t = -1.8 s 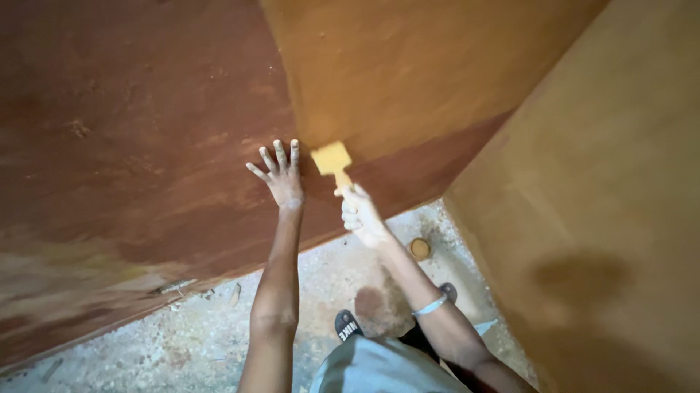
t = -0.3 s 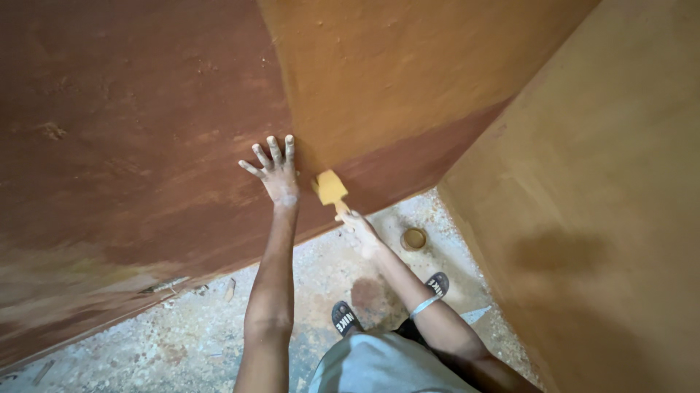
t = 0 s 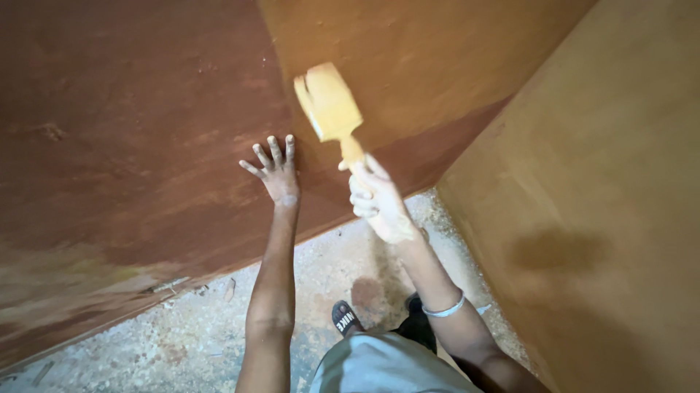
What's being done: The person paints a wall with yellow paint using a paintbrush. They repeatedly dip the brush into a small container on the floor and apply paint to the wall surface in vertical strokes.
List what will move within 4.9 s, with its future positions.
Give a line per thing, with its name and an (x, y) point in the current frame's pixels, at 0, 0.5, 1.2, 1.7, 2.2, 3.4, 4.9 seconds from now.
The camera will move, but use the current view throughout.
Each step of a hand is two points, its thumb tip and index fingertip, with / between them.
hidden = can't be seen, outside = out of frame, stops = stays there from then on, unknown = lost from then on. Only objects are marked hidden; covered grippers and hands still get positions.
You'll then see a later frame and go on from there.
yellow paintbrush: (340, 128) (344, 199) (331, 146) (332, 124) (341, 189) (427, 242) (427, 245)
left hand: (284, 159)/(290, 132) (294, 165)/(291, 131) (288, 158)/(290, 129) (291, 161)/(291, 131) (292, 165)/(290, 133) (397, 284)/(384, 273) (402, 272)/(401, 250)
right hand: (360, 168)/(349, 171) (346, 208)/(345, 217) (347, 173)/(338, 180) (357, 161)/(345, 167) (353, 206)/(349, 213) (434, 245)/(437, 246) (438, 252)/(435, 247)

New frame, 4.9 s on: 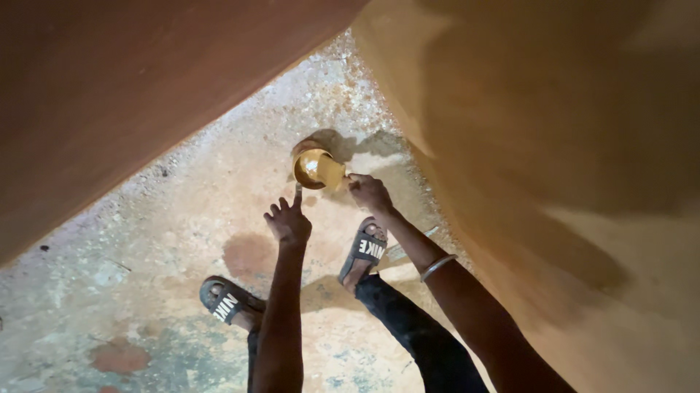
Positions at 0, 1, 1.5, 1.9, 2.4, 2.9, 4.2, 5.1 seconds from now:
yellow paintbrush: (337, 175) (343, 177) (327, 182) (331, 187) (337, 193) (324, 186) (331, 192) (342, 196)
left hand: (300, 218)/(298, 184) (295, 216)/(293, 183) (292, 216)/(294, 185) (290, 217)/(292, 186) (292, 218)/(293, 187) (289, 218)/(293, 186) (288, 221)/(290, 189) (286, 230)/(290, 195)
right hand: (353, 184)/(349, 178) (359, 187)/(363, 185) (353, 206)/(337, 185) (360, 211)/(346, 193) (364, 221)/(351, 199) (342, 205)/(341, 187) (356, 219)/(351, 199) (368, 229)/(356, 206)

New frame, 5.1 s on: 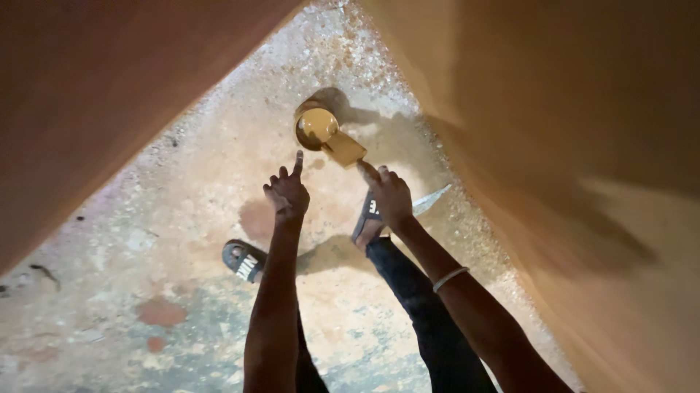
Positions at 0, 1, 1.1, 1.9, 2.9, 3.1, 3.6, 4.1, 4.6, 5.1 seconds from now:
yellow paintbrush: (350, 153) outside hidden hidden hidden hidden hidden hidden hidden hidden
right hand: (379, 186)/(365, 162) (152, 105)/outside unknown

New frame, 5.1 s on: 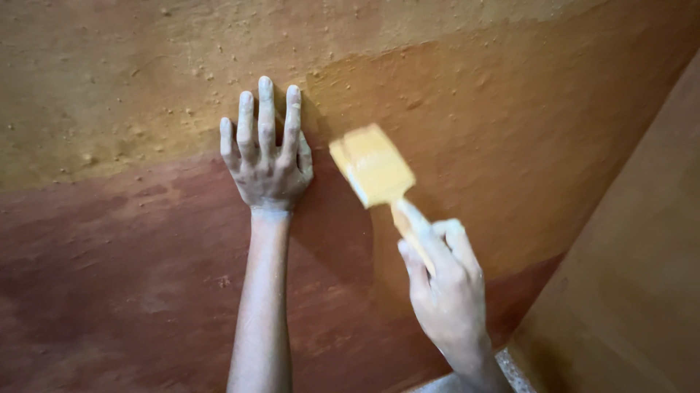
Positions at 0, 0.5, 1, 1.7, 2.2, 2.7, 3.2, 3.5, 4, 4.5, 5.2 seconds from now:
yellow paintbrush: (387, 190) (386, 164) (378, 156) (377, 250) (355, 124) (363, 223) (359, 131) (348, 160) (353, 232) (334, 144) (346, 167)
left hand: (292, 128)/(293, 88) (291, 129)/(290, 90) (290, 126)/(290, 87) (285, 124)/(291, 83) (291, 147)/(280, 111) (297, 174)/(285, 145) (295, 180)/(282, 148) (295, 185)/(283, 153) (294, 188)/(284, 156) (291, 189)/(280, 156) (290, 190)/(278, 158)
right hand: (404, 244)/(405, 204) (400, 228)/(406, 190) (388, 225)/(395, 186) (402, 280)/(394, 250) (384, 170)/(384, 127) (384, 271)/(383, 242) (385, 185)/(387, 148) (375, 214)/(373, 181) (372, 262)/(369, 237) (357, 198)/(361, 164) (373, 222)/(373, 188)

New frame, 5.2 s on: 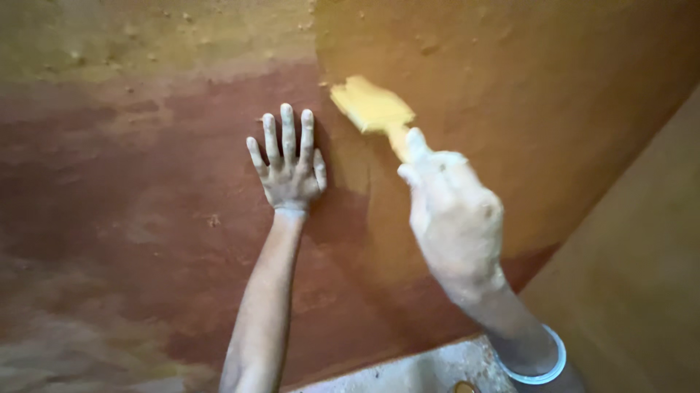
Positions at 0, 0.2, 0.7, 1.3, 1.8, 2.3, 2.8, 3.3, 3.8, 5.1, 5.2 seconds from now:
yellow paintbrush: (388, 117) (396, 41) (374, 236) (384, 93) (385, 183) (385, 110) (381, 156) (382, 186) (413, 100) (362, 137) (366, 193)
left hand: (314, 149)/(307, 114) (313, 149)/(305, 113) (314, 150)/(305, 114) (309, 146)/(300, 109) (307, 137)/(295, 97) (306, 138)/(295, 100) (305, 140)/(294, 102) (306, 148)/(295, 110) stops
right hand: (408, 173)/(413, 139) (413, 120)/(426, 72) (387, 258)/(387, 234) (402, 159)/(410, 122) (401, 210)/(399, 180) (404, 173)/(407, 135) (398, 198)/(395, 176) (398, 231)/(398, 197) (431, 168)/(437, 133) (381, 194)/(383, 156) (385, 231)/(382, 200)

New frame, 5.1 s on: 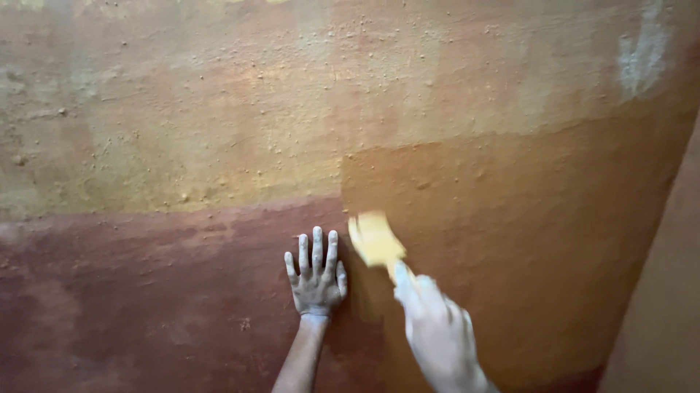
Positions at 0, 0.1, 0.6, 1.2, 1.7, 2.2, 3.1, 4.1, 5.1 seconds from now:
yellow paintbrush: (384, 252) (388, 297) (414, 206) (415, 334) (395, 203) (398, 313) (414, 297) (427, 256) (402, 346)
left hand: (339, 259)/(333, 232) (340, 260)/(334, 232) (340, 261)/(334, 233) (343, 266)/(337, 238) (344, 267)/(337, 239) (345, 269)/(340, 241) (349, 269)/(345, 242) (351, 271)/(347, 245) (355, 276)/(356, 254)
right hand: (400, 297)/(400, 267) (405, 332)/(401, 304) (433, 252)/(432, 233) (429, 356)/(425, 333) (412, 251)/(413, 223) (410, 337)/(410, 319) (430, 324)/(430, 324) (450, 302)/(451, 290) (410, 375)/(401, 372)

